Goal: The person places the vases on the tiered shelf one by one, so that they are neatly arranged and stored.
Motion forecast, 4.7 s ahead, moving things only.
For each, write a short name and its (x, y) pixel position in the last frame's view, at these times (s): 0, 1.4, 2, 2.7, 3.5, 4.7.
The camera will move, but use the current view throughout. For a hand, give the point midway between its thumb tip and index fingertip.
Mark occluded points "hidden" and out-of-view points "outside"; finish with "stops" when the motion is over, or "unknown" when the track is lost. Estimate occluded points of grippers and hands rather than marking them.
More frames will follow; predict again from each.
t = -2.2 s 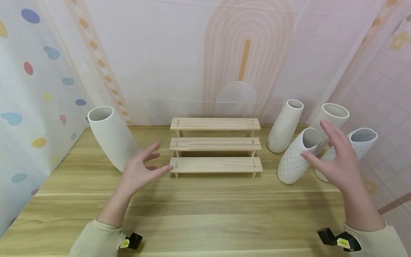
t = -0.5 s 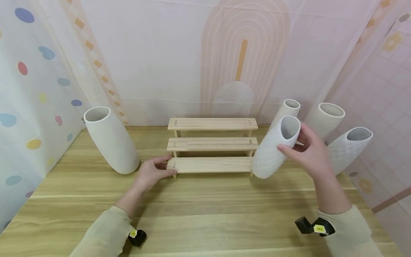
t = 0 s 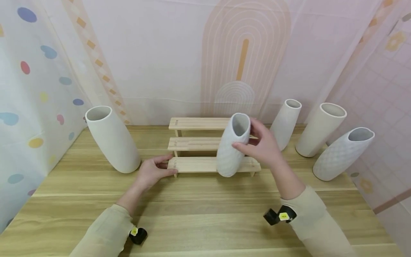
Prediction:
white diamond-textured vase with heart-shaped mouth: (233, 145) (191, 143) stops
right hand: (226, 131) (178, 129) (203, 139) (264, 149) (311, 156) (349, 141)

